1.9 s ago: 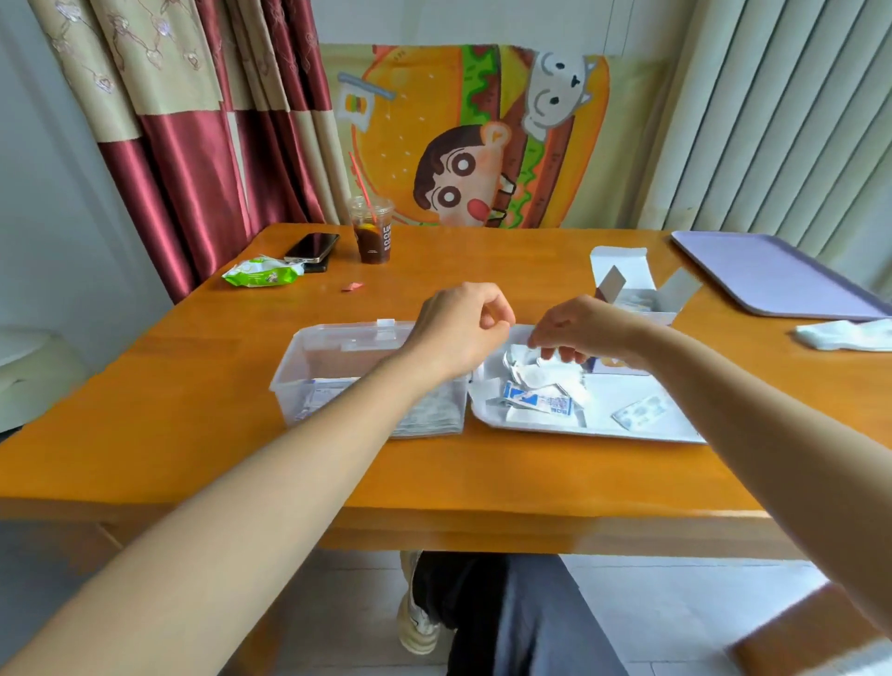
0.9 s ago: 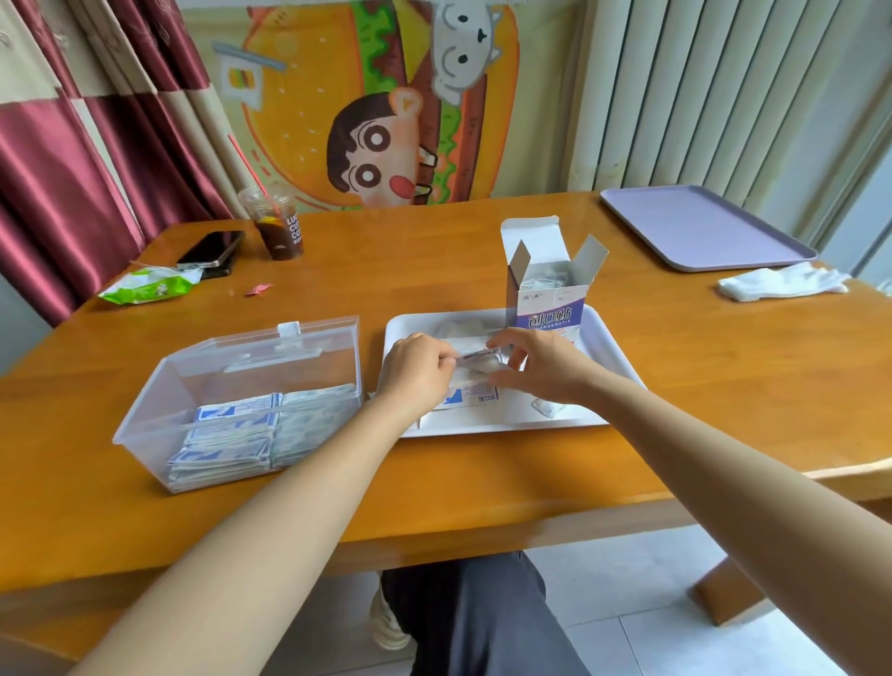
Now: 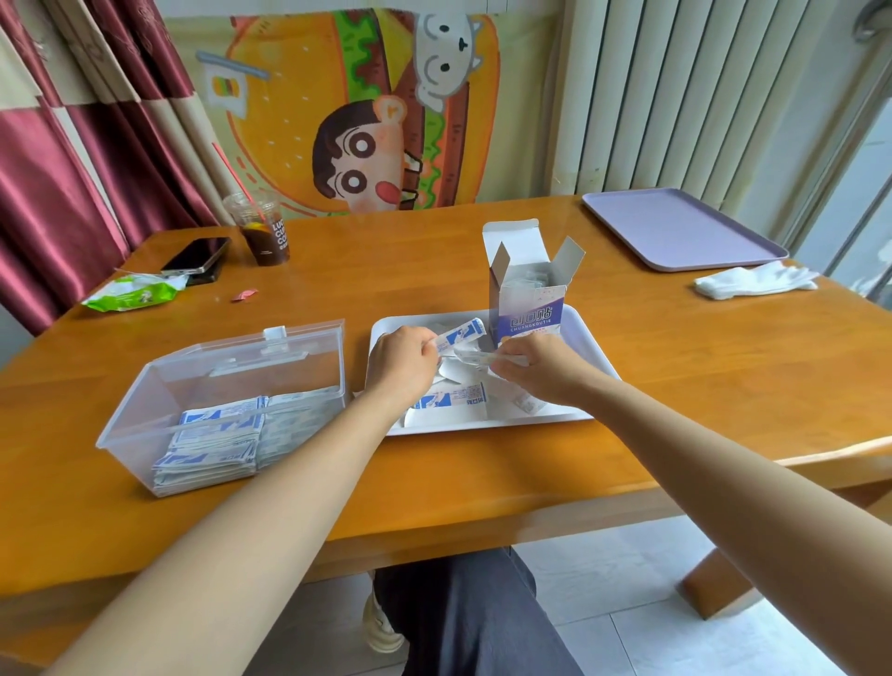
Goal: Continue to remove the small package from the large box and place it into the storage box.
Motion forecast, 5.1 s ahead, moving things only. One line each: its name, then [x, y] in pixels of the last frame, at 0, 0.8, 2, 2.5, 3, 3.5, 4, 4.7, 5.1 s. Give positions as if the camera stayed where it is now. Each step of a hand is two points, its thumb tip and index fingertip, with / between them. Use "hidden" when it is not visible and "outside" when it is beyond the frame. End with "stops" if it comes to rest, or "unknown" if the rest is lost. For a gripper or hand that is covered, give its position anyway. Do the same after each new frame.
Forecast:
blue and white bandage packets: [460, 339] [473, 332] [504, 350] [470, 345] [469, 352] [473, 370] [454, 383] [483, 375] [516, 380]
left hand: [420, 339]/[432, 357] [445, 338]/[456, 348] [497, 366]/[490, 367] [450, 361]/[460, 343] [457, 368]/[456, 339] [445, 397]/[442, 389] [446, 401]/[432, 374] [470, 387]/[471, 352] [502, 373]/[505, 368]
right hand: [492, 361]/[496, 372] [550, 367]/[534, 365] [522, 342]/[518, 345] [564, 376]/[576, 375] [497, 345]/[495, 345] [496, 366]/[500, 375] [473, 390]/[471, 373] [505, 382]/[507, 372] [539, 388]/[538, 380]

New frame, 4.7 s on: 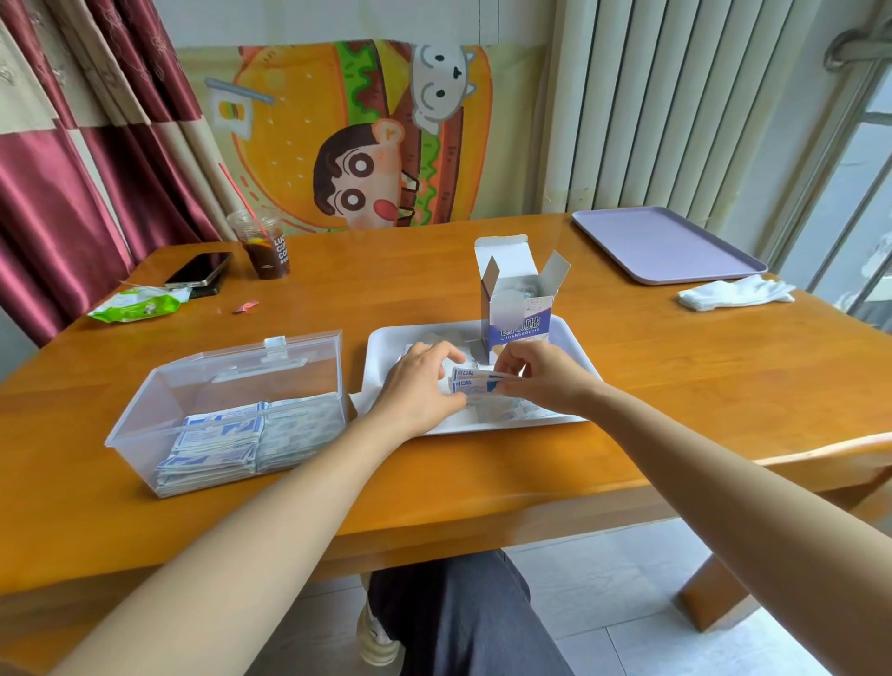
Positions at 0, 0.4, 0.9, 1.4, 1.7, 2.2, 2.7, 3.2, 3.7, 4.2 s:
blue and white bandage packets: [474, 381] [505, 385] [515, 371] [408, 334] [293, 345] [190, 421] [197, 444] [206, 458] stops
left hand: [462, 392]/[463, 359] [493, 379]/[495, 374] [495, 362]/[496, 364] [392, 320]/[387, 347] [271, 333]/[256, 360] [152, 384]/[154, 379] [154, 401]/[148, 378] [203, 340]/[213, 329] [426, 373]/[442, 359] [416, 374]/[441, 380]
right hand: [496, 388]/[497, 378] [528, 393]/[527, 386] [525, 373]/[531, 377] [426, 326]/[431, 344] [318, 335]/[310, 341] [237, 402]/[220, 407] [216, 440]/[243, 437] [268, 358]/[264, 368] [468, 393]/[445, 375] [459, 401]/[439, 377]

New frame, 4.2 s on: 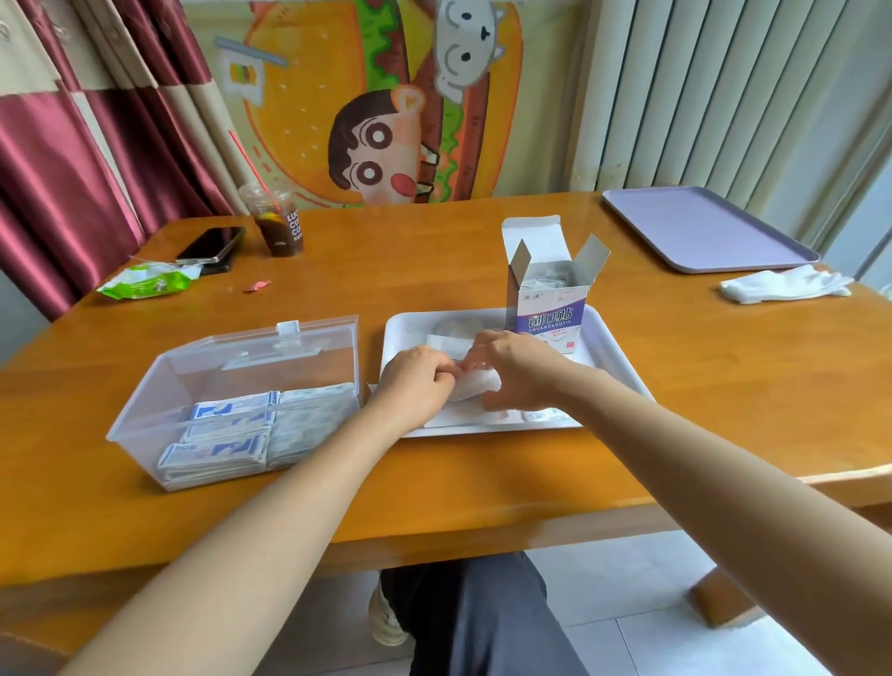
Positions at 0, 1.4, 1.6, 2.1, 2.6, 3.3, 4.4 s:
bunch of blue and white bandage packets: [471, 382] [471, 350] [465, 353] [468, 362] [482, 366] stops
left hand: [436, 367]/[463, 373] [480, 344]/[483, 326] [477, 347]/[475, 332] [485, 346]/[476, 335] [493, 349]/[489, 346] [473, 364]/[487, 349] [464, 349]/[493, 356]
right hand: [481, 396]/[461, 369] [494, 339]/[490, 358] [507, 327]/[497, 344] [497, 344]/[497, 349] [538, 342]/[539, 348] [568, 387]/[558, 385] [497, 378]/[508, 373]

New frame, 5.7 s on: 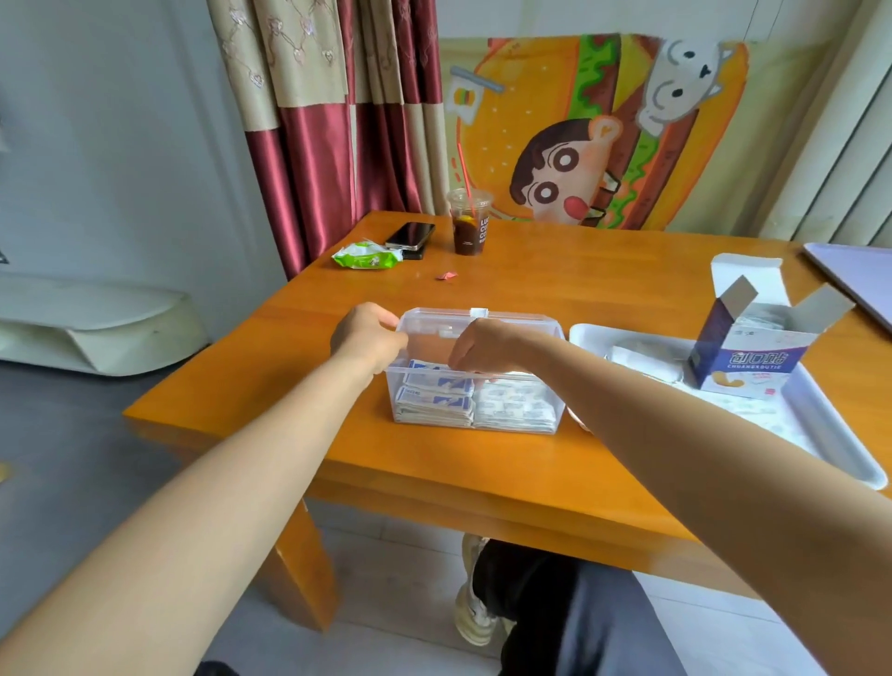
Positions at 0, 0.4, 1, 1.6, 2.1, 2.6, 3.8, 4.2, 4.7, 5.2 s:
stack of pale patterned bandage packets: hidden hidden hidden [651, 420] [684, 380] [665, 395] [722, 370] [744, 386] [745, 430] [734, 430]
left hand: [399, 337]/[396, 319] [482, 287]/[492, 274] [629, 409]/[639, 394] [637, 423]/[640, 404] [638, 427]/[636, 414] [641, 402]/[636, 396] [664, 381]/[661, 394] [715, 397]/[719, 403] [702, 389]/[724, 397] [720, 393]/[712, 389]
right hand: [458, 366]/[457, 368] [562, 300]/[552, 311] [663, 431]/[659, 411] [659, 433]/[658, 417] [702, 409]/[699, 402] [687, 419]/[683, 408] [750, 395]/[751, 397] [760, 413]/[759, 405] [769, 449]/[757, 424] [753, 455]/[744, 423]

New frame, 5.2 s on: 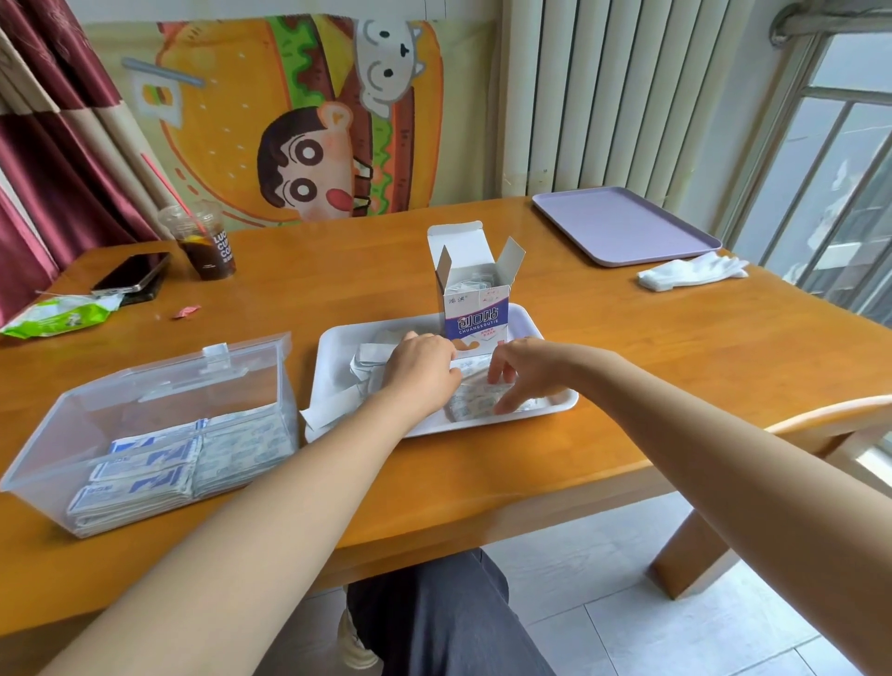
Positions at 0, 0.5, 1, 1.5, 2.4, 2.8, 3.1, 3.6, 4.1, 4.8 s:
stack of pale patterned bandage packets: [477, 390] [477, 391] [474, 390] [475, 388] [475, 377] [476, 375] [487, 372] [482, 375] [487, 375] [313, 340]
left hand: [455, 361]/[453, 357] [468, 367]/[451, 357] [463, 364]/[463, 361] [448, 359]/[465, 358] [446, 372]/[468, 372] [449, 355]/[472, 359] [469, 355]/[472, 364] [468, 382]/[472, 365] [473, 380]/[479, 375] [280, 325]/[306, 333]
right hand: [493, 408]/[486, 379] [494, 409]/[491, 382] [494, 411]/[493, 384] [497, 413]/[503, 394] [488, 392]/[485, 363] [487, 387]/[484, 352] [495, 375]/[495, 360] [505, 377]/[489, 359] [511, 378]/[486, 364] [338, 339]/[328, 343]

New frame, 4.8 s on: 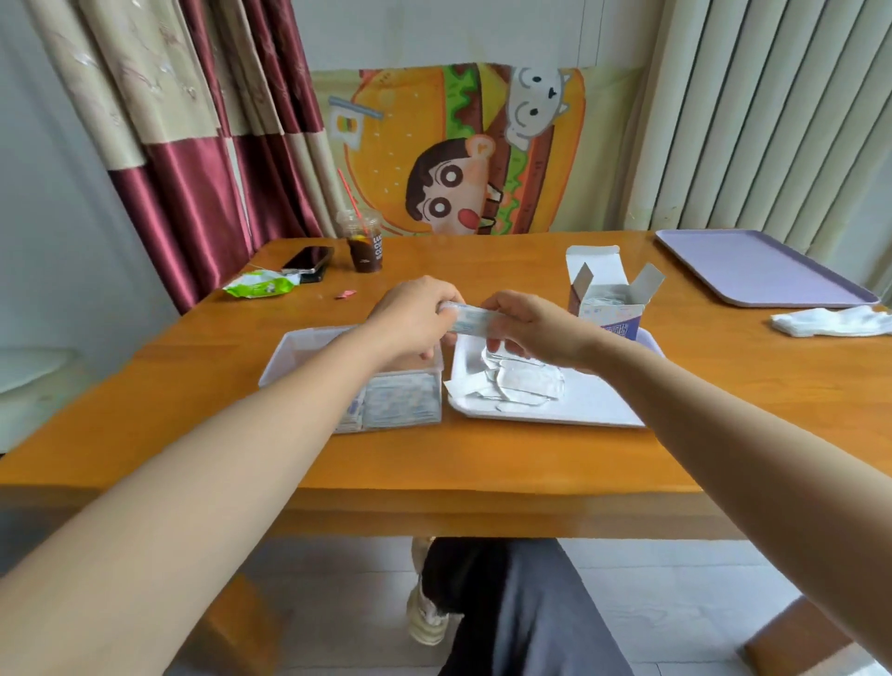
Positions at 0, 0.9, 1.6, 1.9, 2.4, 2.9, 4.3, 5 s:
stack of pale patterned bandage packets: [471, 319] [379, 363] [399, 381] [399, 383] [400, 386] [395, 386] [396, 372] [396, 372]
left hand: [451, 303]/[468, 313] [376, 353]/[384, 355] [381, 365]/[390, 368] [391, 371]/[389, 368] [395, 380]/[383, 377] [401, 363]/[392, 366] [418, 327]/[406, 342] [467, 374]/[477, 371]
right hand: [491, 321]/[481, 324] [402, 340]/[397, 337] [419, 355]/[412, 360] [419, 356]/[412, 362] [420, 357]/[414, 360] [421, 331]/[422, 333] [465, 324]/[461, 327] [541, 395]/[543, 375]

